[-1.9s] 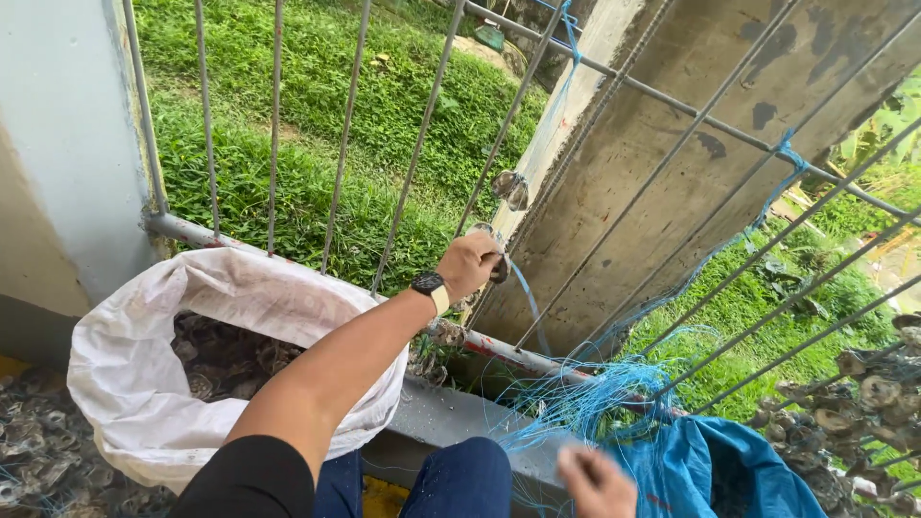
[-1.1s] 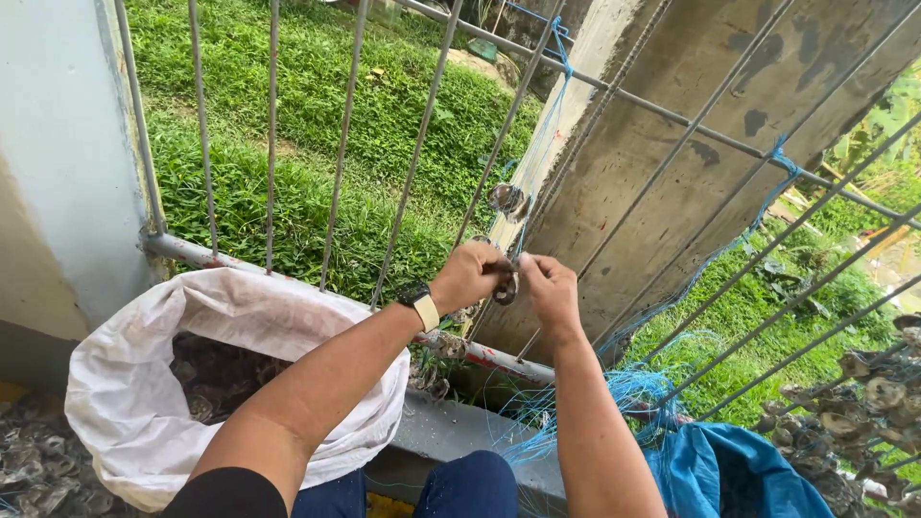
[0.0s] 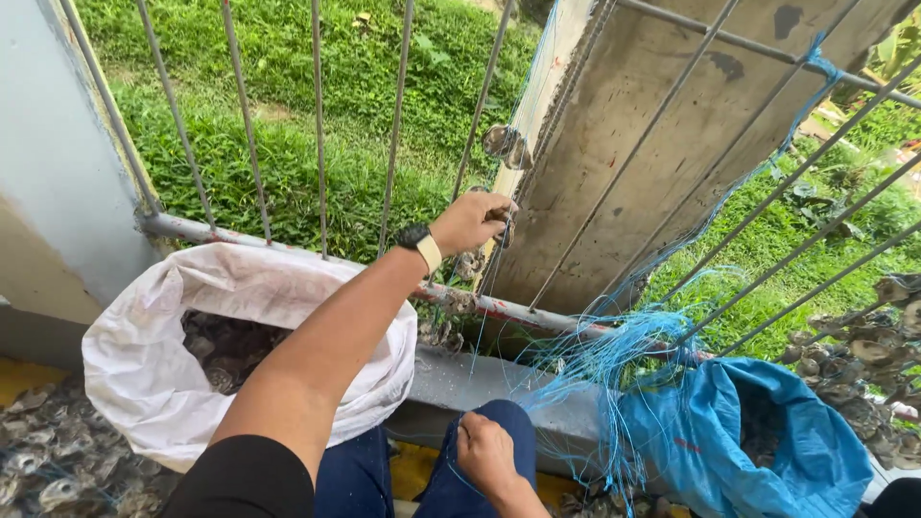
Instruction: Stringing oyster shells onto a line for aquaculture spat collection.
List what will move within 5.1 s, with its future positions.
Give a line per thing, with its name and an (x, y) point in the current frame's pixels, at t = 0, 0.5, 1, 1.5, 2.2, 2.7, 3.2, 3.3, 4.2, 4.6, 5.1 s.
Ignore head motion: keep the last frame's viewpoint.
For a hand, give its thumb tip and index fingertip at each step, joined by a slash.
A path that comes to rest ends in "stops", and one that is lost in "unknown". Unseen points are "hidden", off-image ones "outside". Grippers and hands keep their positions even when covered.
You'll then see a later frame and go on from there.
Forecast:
blue nylon line: (482, 317) (479, 321) (476, 343) (569, 278) (510, 272) (512, 289) (505, 292) (507, 285) (502, 320) (516, 343) (519, 337)
small brownish oyster shell: hidden hidden hidden hidden hidden hidden hidden hidden (379, 382) (430, 392) (433, 388)
left hand: (503, 223)/(512, 208) (510, 201)/(498, 203) (499, 192)/(493, 193) (481, 217)/(467, 195) (242, 368)/(239, 364) (234, 360)/(237, 362) (227, 363)/(235, 352) (240, 360)/(244, 352) (362, 388)/(369, 371) (409, 400)/(424, 390) (412, 400)/(425, 390)
right hand: (461, 428)/(464, 429) (460, 437)/(461, 438) (463, 490)/(464, 488) (520, 448)/(517, 429) (455, 405)/(455, 398) (452, 421)/(452, 416) (451, 435)/(449, 432) (448, 433)/(447, 430) (448, 437)/(450, 436) (477, 446)/(478, 446) (474, 445)/(475, 444)

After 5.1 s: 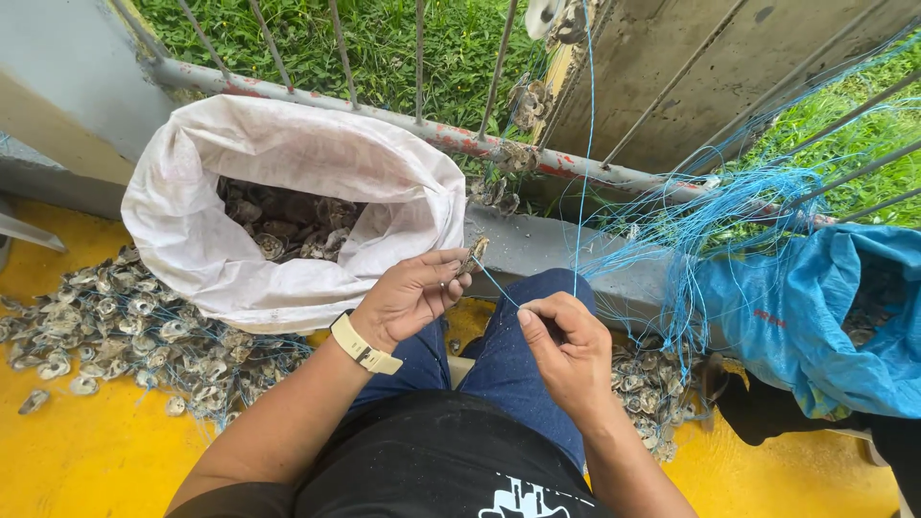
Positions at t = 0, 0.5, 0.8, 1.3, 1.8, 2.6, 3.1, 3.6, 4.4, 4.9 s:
blue nylon line: (584, 194) (587, 198) (569, 209) (597, 202) (535, 283) (551, 259) (556, 250) (553, 242) (596, 127) (590, 134)
small brownish oyster shell: (476, 253) (501, 289) (513, 309) (500, 283) (518, 251) (563, 198) (573, 195) (571, 195) stops
left hand: (453, 266)/(468, 255) (478, 285)/(491, 267) (505, 300)/(512, 267) (513, 298)/(507, 246) (518, 247)/(524, 237) (560, 196)/(575, 187) (570, 187)/(586, 173) (563, 180)/(582, 170) (570, 182)/(570, 149) (569, 182)/(570, 170)
right hand: (522, 317)/(523, 315) (525, 310)/(524, 307) (527, 306)/(520, 302) (512, 299)/(516, 275) (598, 354)/(587, 346) (520, 405)/(518, 400) (521, 392)/(520, 390) (509, 399)/(509, 397) (604, 158)/(601, 153) (589, 179)/(596, 160)

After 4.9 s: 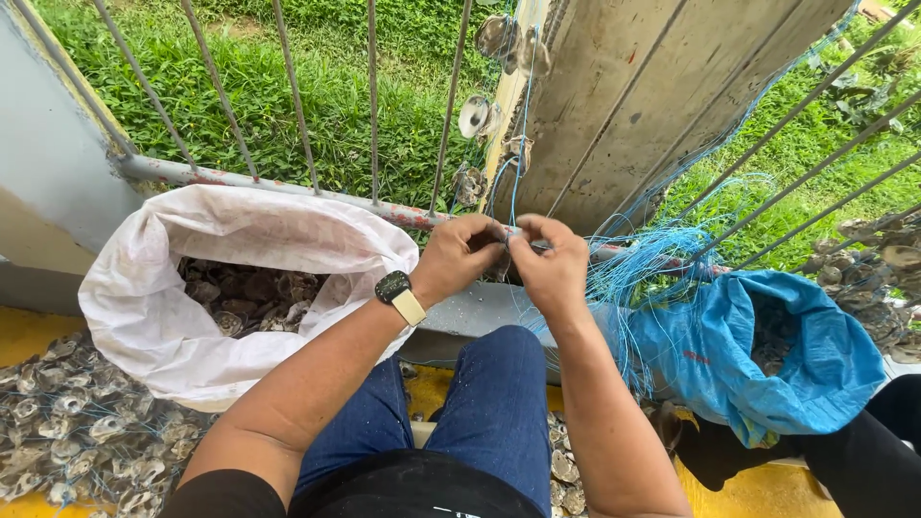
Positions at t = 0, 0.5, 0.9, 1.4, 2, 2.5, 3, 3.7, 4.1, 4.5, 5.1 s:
blue nylon line: (512, 206) (501, 293) (490, 292) (478, 287) (467, 259) (437, 241) (434, 248) (452, 268) (466, 269) (468, 265) (457, 275)
flat oyster shell with white inside: hidden hidden hidden hidden hidden hidden hidden (382, 303) (396, 306) (400, 307) (455, 360)
left hand: (501, 244)/(500, 235) (505, 243)/(506, 234) (503, 235)/(502, 233) (476, 222)/(463, 184) (203, 293)/(204, 286) (244, 287)/(244, 286) (255, 277)/(255, 270) (362, 307)/(363, 298) (379, 312)/(378, 303) (385, 320)/(383, 311) (423, 383)/(434, 372)
right hand: (517, 241)/(521, 225) (490, 403)/(489, 400) (483, 404)/(481, 402) (489, 356)/(490, 350) (496, 341)/(489, 323) (453, 333)/(453, 317) (452, 334)/(452, 324) (446, 377)/(442, 369) (464, 376)/(461, 368) (475, 370)/(473, 361) (474, 356)/(468, 349)

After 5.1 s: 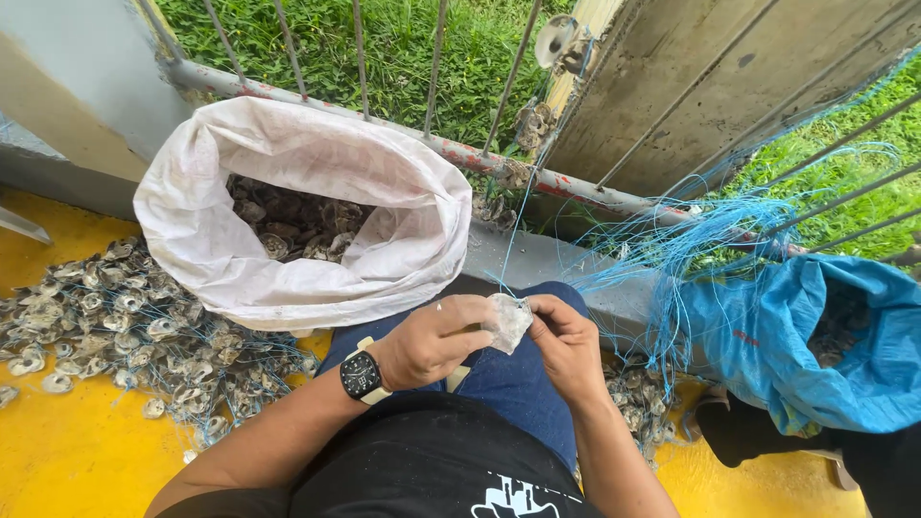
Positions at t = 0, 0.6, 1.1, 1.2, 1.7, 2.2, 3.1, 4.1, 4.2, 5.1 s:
blue nylon line: (515, 230) (501, 209) (525, 191) (517, 191) (521, 172) (514, 179) (513, 176) (499, 195) (501, 192) (539, 210)
flat oyster shell with white inside: (507, 321) (477, 310) hidden hidden hidden hidden hidden hidden hidden hidden
pale rough oyster shell: hidden hidden hidden hidden hidden hidden hidden (358, 207) (396, 221) (487, 246)
left hand: (474, 342)/(489, 334) (472, 298)/(480, 285) (254, 201)/(257, 199) (268, 196)/(271, 194) (293, 198)/(291, 195) (293, 194)/(288, 190) (287, 198)/(288, 203) (342, 204)/(343, 195) (383, 217)/(388, 208) (484, 255)/(498, 244)
right hand: (524, 318)/(517, 309) (510, 316)/(505, 310) (521, 301)/(520, 296) (519, 297)/(517, 292) (510, 292)/(508, 289) (506, 296)/(503, 292) (498, 296)/(495, 293) (497, 283)/(495, 277) (500, 283)/(498, 277) (537, 313)/(533, 305)

